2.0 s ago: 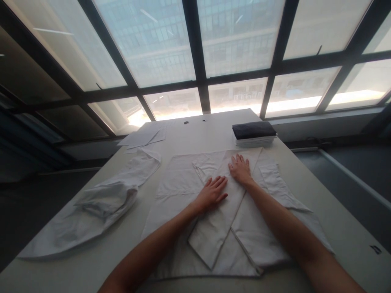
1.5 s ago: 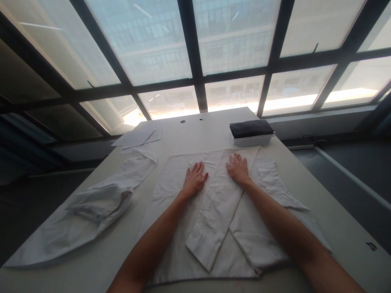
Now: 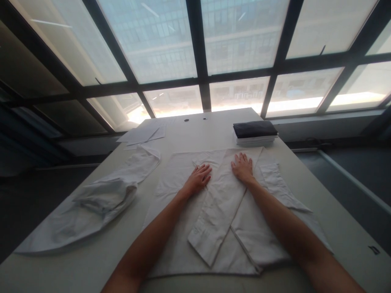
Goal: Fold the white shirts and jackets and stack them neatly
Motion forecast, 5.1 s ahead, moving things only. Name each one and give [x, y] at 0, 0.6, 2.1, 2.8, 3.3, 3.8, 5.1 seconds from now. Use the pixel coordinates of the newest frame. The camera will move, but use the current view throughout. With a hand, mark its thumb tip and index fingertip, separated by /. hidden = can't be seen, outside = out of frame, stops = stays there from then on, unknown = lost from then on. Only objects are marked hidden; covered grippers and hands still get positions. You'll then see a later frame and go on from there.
white shirt: [227, 208] [227, 208] [227, 208] [227, 208] [227, 212] [226, 213] [224, 189]
left hand: [210, 176]/[212, 168] [223, 184]/[223, 170] [209, 209]/[212, 192] [161, 251]/[168, 228] [134, 276]/[157, 251] [147, 263]/[154, 242] [161, 195]/[156, 204]
right hand: [233, 162]/[236, 155] [233, 162]/[236, 155] [233, 192]/[231, 178] [292, 244]/[281, 219] [328, 253]/[312, 239] [325, 244]/[311, 237] [288, 188]/[289, 190]

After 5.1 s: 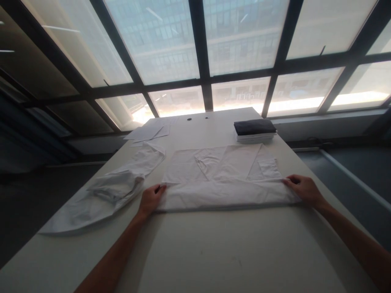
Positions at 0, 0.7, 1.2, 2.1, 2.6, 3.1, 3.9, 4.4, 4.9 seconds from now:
left hand: [166, 186]/[161, 194] [164, 186]/[162, 191] [171, 186]/[171, 178] [201, 192]/[198, 180] [168, 200]/[161, 190] [216, 190]/[217, 177] [221, 194]/[224, 181] [206, 184]/[206, 173] [202, 197]/[203, 183]
right hand: [283, 180]/[285, 182] [292, 179]/[291, 180] [289, 177]/[283, 173] [229, 190]/[229, 177] [230, 190]/[233, 176] [230, 189]/[235, 174] [299, 178]/[303, 170] [267, 188]/[262, 174] [273, 203]/[267, 187]

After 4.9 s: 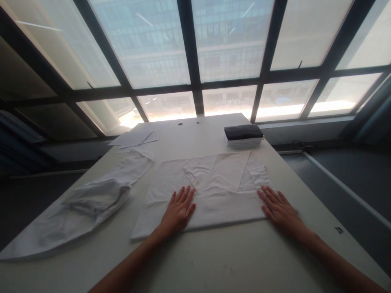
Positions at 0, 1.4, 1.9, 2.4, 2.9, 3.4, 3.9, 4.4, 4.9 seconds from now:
white shirt: [209, 190] [214, 186] [213, 185] [210, 193] [212, 200] [213, 199] [210, 198] [214, 197] [214, 197]
left hand: [193, 205]/[195, 190] [174, 163]/[171, 161] [169, 160]/[171, 156] [160, 171]/[163, 170] [159, 197]/[163, 196] [154, 202]/[167, 195] [224, 176]/[226, 168] [221, 180]/[219, 169] [168, 183]/[168, 174]
right hand: [263, 206]/[257, 191] [247, 153]/[245, 151] [247, 150]/[247, 150] [258, 157]/[257, 158] [263, 176]/[262, 178] [268, 177]/[263, 180] [227, 169]/[224, 161] [236, 169]/[241, 161] [239, 170]/[243, 162]

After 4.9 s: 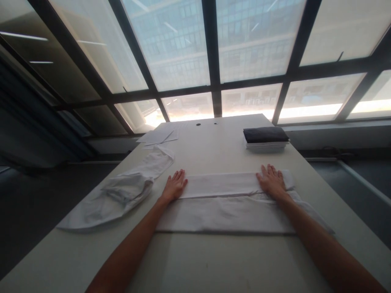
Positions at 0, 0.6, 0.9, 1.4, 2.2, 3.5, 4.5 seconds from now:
white shirt: [235, 201] [235, 201] [235, 201] [235, 201] [231, 202] [225, 203] [223, 203]
left hand: [185, 180]/[185, 172] [225, 186]/[223, 174] [222, 190]/[222, 178] [169, 198]/[168, 189] [168, 199]/[169, 189] [257, 202]/[259, 188] [255, 198]/[256, 186]
right hand: [258, 174]/[263, 166] [259, 175]/[263, 167] [259, 175]/[263, 167] [260, 175]/[263, 168] [260, 175]/[263, 168] [298, 184]/[298, 185] [289, 189]/[283, 180]

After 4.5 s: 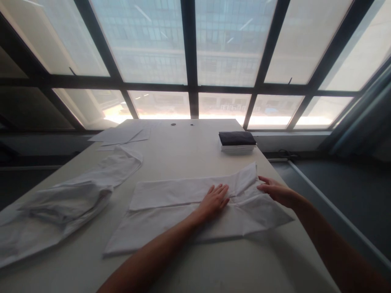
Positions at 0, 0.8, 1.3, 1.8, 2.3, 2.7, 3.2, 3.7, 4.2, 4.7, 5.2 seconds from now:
white shirt: [199, 208] [181, 211] [182, 213] [181, 212] [181, 211] [181, 212] [182, 212] [182, 210] [186, 210] [184, 211] [182, 211]
left hand: [229, 199]/[230, 187] [218, 181]/[214, 176] [219, 182]/[215, 177] [219, 182]/[216, 177] [219, 183]/[215, 178] [215, 183]/[212, 175] [236, 208]/[236, 191] [236, 224]/[233, 202] [251, 239]/[257, 217] [246, 228]/[256, 222] [224, 191]/[224, 181]
right hand: [256, 188]/[252, 180] [225, 200]/[221, 196] [225, 229]/[221, 227] [219, 229]/[212, 218] [216, 221]/[212, 224] [209, 243]/[201, 224] [240, 191]/[233, 180] [224, 178]/[222, 169] [225, 174]/[225, 167] [225, 174]/[224, 167] [227, 178]/[224, 170]

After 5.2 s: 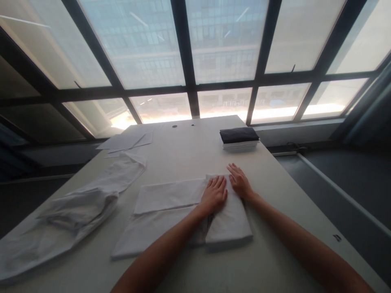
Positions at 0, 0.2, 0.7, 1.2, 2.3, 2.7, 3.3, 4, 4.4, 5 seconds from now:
white shirt: [185, 213] [184, 213] [184, 213] [184, 213] [184, 213] [195, 197] [190, 199] [210, 194] stops
left hand: [227, 191]/[227, 180] [218, 184]/[218, 175] [201, 176]/[202, 171] [191, 208]/[193, 195] [169, 186]/[166, 178] [152, 192]/[146, 186] [153, 195]/[151, 197] [203, 191]/[198, 181] [208, 188]/[206, 178] [207, 179]/[204, 171]
right hand: [230, 177]/[226, 168] [225, 203]/[222, 186] [238, 230]/[235, 208] [207, 210]/[208, 192] [211, 177]/[213, 169] [211, 178]/[213, 169] [212, 178]/[213, 170] [212, 178]/[213, 170] [212, 180]/[211, 170] [213, 185]/[211, 171]

